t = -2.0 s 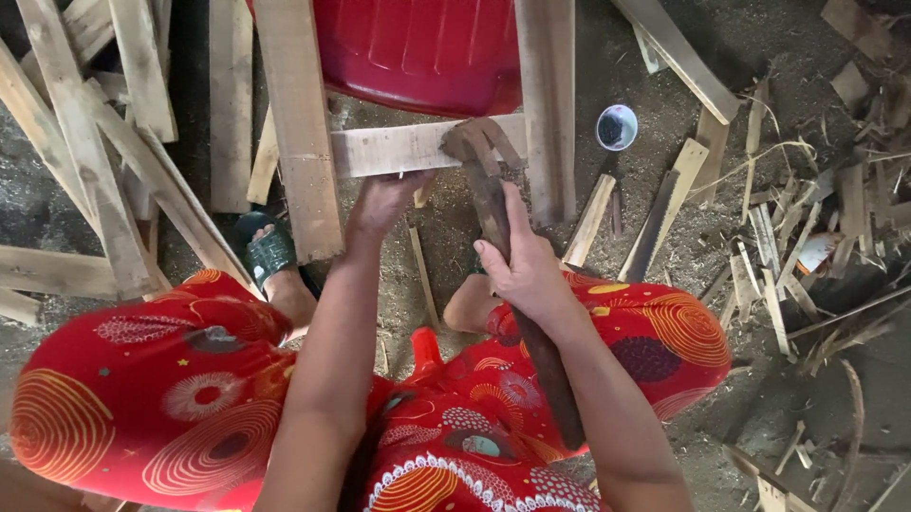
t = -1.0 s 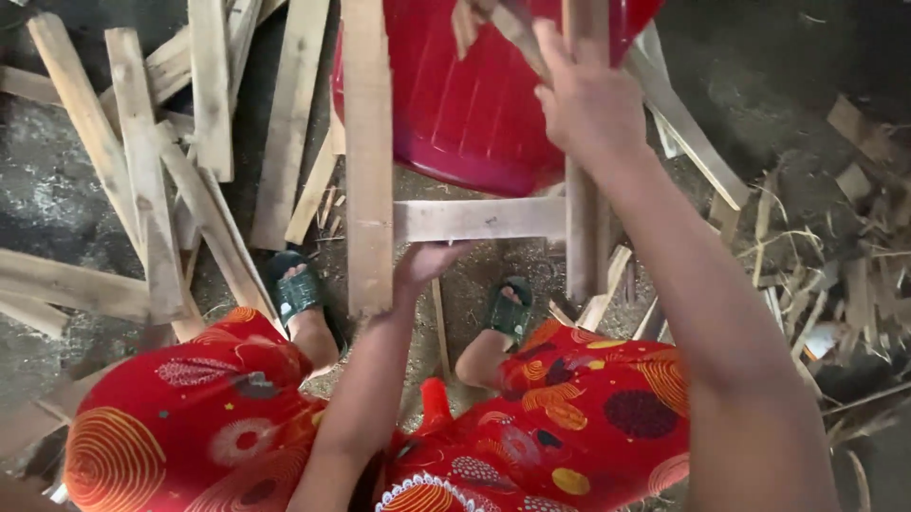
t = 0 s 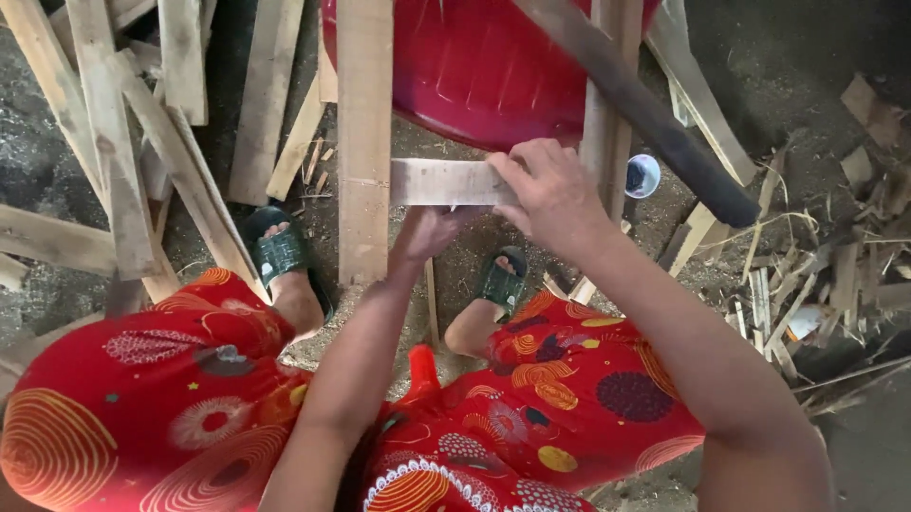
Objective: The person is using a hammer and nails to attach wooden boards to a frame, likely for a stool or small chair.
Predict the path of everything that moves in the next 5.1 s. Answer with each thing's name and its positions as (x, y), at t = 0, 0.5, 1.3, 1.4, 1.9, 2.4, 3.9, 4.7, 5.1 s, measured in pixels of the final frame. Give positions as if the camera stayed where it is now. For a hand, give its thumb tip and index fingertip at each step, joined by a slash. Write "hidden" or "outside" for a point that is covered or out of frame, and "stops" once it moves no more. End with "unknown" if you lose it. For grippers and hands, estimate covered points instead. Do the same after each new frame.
claw hammer with dark wooden handle: (605, 71) (605, 71) (605, 71) (605, 71) (605, 71) (605, 71) (614, 312) (608, 294) (632, 295)
wooden frame with crosspiece: (477, 182) (476, 196) (472, 189) (470, 189) (469, 190) (484, 199) (498, 196) stops
left hand: (444, 190)/(475, 182) (459, 209)/(484, 200) (446, 204)/(479, 198) (449, 207)/(482, 201) (499, 222)/(470, 160) (487, 196)/(488, 151) (486, 221)/(503, 179) stops
right hand: (500, 207)/(497, 162) (498, 215)/(496, 179) (492, 212)/(494, 173) (493, 213)/(492, 172) (493, 211)/(490, 170) (497, 223)/(489, 169) (579, 342)/(586, 314) (575, 333)/(631, 247) (595, 352)/(662, 278)

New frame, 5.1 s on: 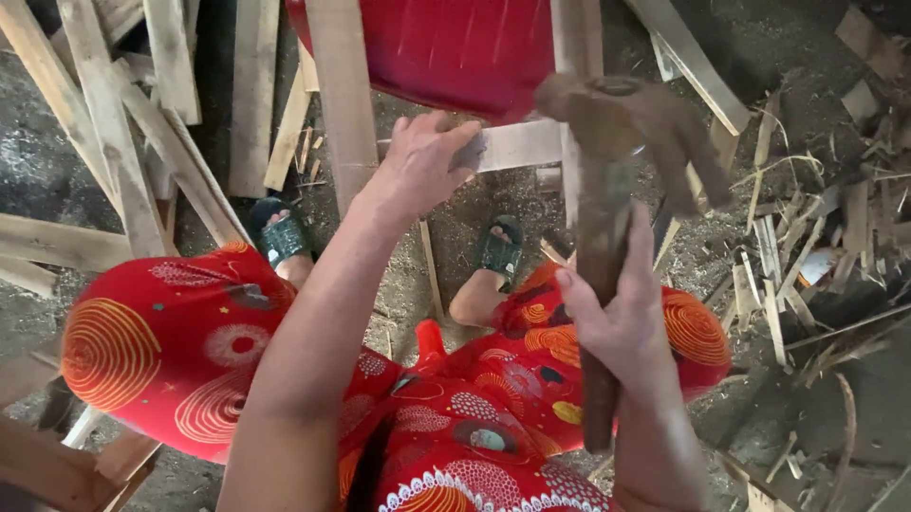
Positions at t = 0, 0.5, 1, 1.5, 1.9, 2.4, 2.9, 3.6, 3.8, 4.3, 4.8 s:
claw hammer with dark wooden handle: (605, 228) (611, 230) (600, 233) (625, 131) (533, 31) (558, 75) stops
wooden frame with crosspiece: (477, 148) (474, 150) (476, 149) (477, 151) (471, 153) (464, 148) (462, 147) (458, 150) (458, 151) (456, 155) (451, 153)
left hand: (467, 177)/(479, 132) (463, 175)/(475, 132) (460, 177)/(473, 132) (462, 175)/(475, 135) (467, 177)/(466, 130) (463, 180)/(463, 146) (456, 178)/(456, 132) (483, 185)/(464, 183) (478, 168)/(473, 167) (492, 172)/(492, 167) (470, 181)/(470, 163)
right hand: (564, 276)/(617, 194) (567, 278)/(642, 203) (531, 272)/(580, 195) (596, 156)/(644, 71) (525, 19)/outside (468, 157)/(476, 147) (476, 156)/(470, 145) (497, 175)/(479, 134) (495, 177)/(481, 142) (492, 176)/(471, 137) (488, 180)/(470, 141)

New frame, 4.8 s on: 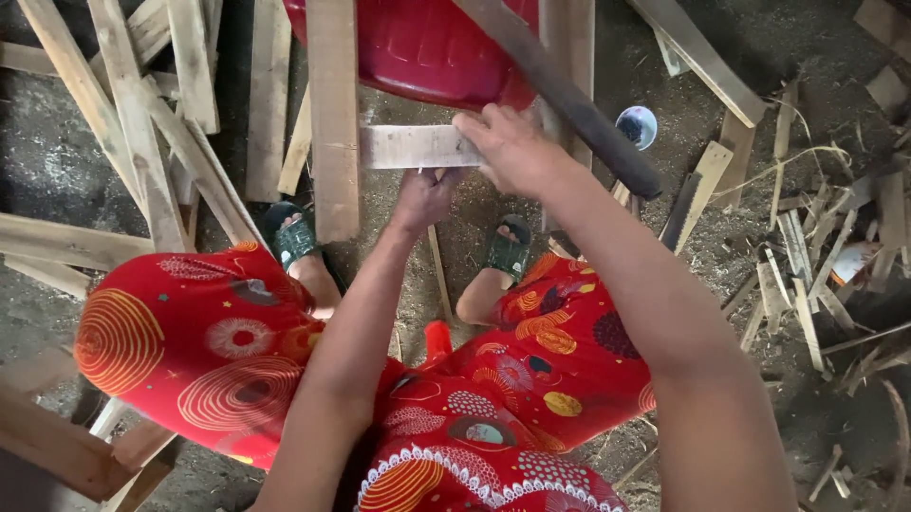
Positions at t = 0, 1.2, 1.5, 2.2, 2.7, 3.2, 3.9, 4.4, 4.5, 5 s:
claw hammer with dark wooden handle: (541, 71) (541, 71) (541, 71) (541, 71) (541, 71) (541, 71) (511, 30) (493, 19) (521, 33) (567, 180)
left hand: (465, 174)/(465, 156) (442, 162)/(450, 165) (443, 160)/(431, 132) (452, 164)/(456, 159) (455, 163)/(454, 142) (442, 183)/(448, 198) (457, 161)/(450, 120) (462, 168)/(448, 114) (459, 170)/(448, 119) (451, 168)/(445, 121)
right hand: (480, 169)/(461, 132) (484, 167)/(455, 132) (495, 167)/(454, 132) (480, 174)/(454, 124) (483, 170)/(452, 127) (484, 173)/(451, 129) (500, 112)/(475, 57) (491, 54)/outside (511, 43)/outside (533, 237)/(544, 176)

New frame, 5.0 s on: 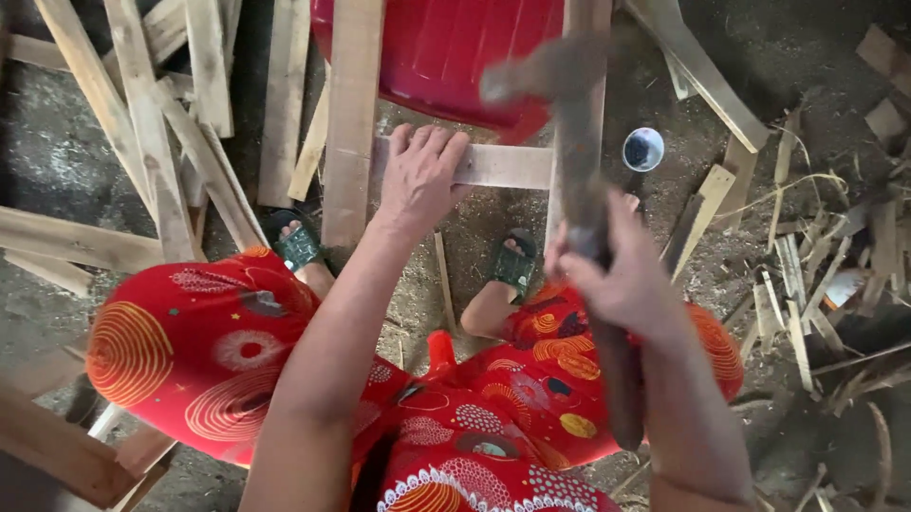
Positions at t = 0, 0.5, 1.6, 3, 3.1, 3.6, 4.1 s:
claw hammer with dark wooden handle: (587, 213) (562, 227) (541, 238) (557, 245) (528, 260) (565, 226) (566, 205)
left hand: (465, 187)/(463, 142) (467, 186)/(467, 150) (457, 163)/(454, 157) (460, 185)/(454, 158) (463, 177)/(453, 165) (458, 191)/(455, 153) (451, 192)/(452, 143)
right hand: (553, 269)/(567, 210) (536, 266)/(550, 198) (520, 265)/(531, 199) (523, 284)/(559, 203) (507, 283)/(524, 213) (541, 258)/(555, 180) (550, 228)/(566, 151)

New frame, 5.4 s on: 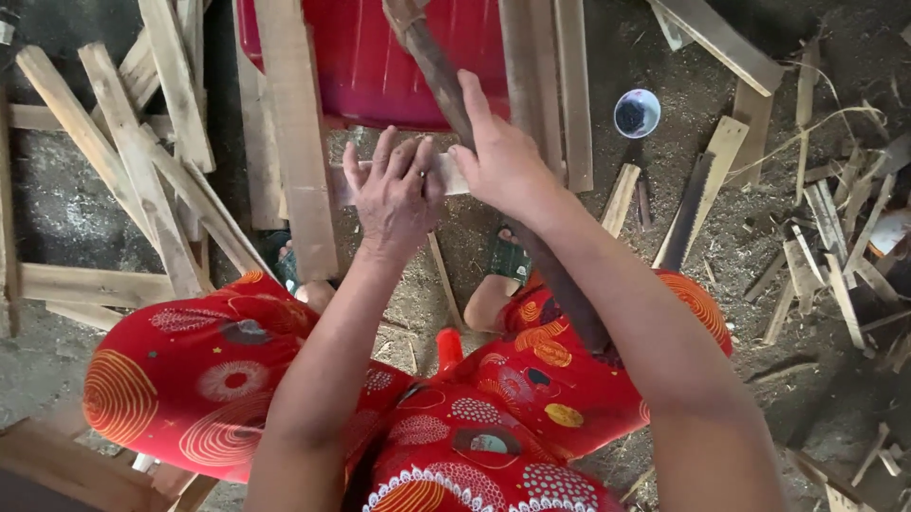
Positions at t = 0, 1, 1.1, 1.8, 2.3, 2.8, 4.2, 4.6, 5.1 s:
claw hammer with dark wooden handle: (477, 142) (470, 141) (469, 142) (469, 138) (469, 139) (474, 144) (469, 150) (465, 143) (458, 142)
wooden frame with crosspiece: (434, 174) (423, 177) (422, 179) (425, 179) (427, 180) (422, 180) (412, 182) (408, 182) (404, 178)
left hand: (431, 165)/(430, 142) (420, 200)/(416, 154) (414, 193)/(409, 165) (425, 215)/(415, 165) (410, 192)/(418, 163) (445, 207)/(403, 135) (380, 179)/(376, 144) (355, 169)/(369, 148) (346, 157)/(353, 161)
right hand: (452, 149)/(461, 69) (448, 146)/(463, 67) (447, 145)/(464, 67) (447, 140)/(467, 62) (449, 140)/(466, 64) (444, 139)/(469, 62) (440, 145)/(466, 69) (444, 146)/(462, 72) (433, 144)/(449, 73)

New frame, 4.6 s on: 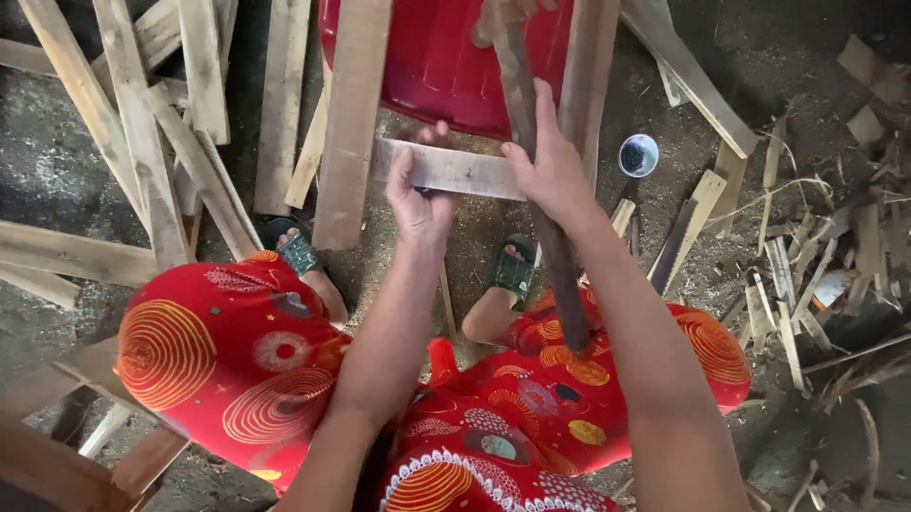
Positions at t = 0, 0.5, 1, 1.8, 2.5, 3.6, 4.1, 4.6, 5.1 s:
claw hammer with dark wooden handle: (527, 142) (523, 139) (512, 238) (512, 249) (560, 257) (520, 206) (524, 196) (506, 191) (512, 180)
left hand: (409, 153)/(422, 135) (401, 140)/(407, 145) (398, 134)/(405, 140) (400, 133)/(408, 140) (395, 134)/(403, 137) (406, 139)/(412, 144) (409, 140)/(418, 146) (418, 139)/(426, 140) (422, 136)/(427, 144)
right hand: (508, 142)/(536, 77) (499, 138)/(527, 74) (496, 279)/(521, 208) (497, 277)/(523, 202) (518, 295)/(532, 230) (527, 245)/(528, 173) (530, 231)/(526, 166) (523, 225)/(510, 166) (534, 220)/(518, 167)

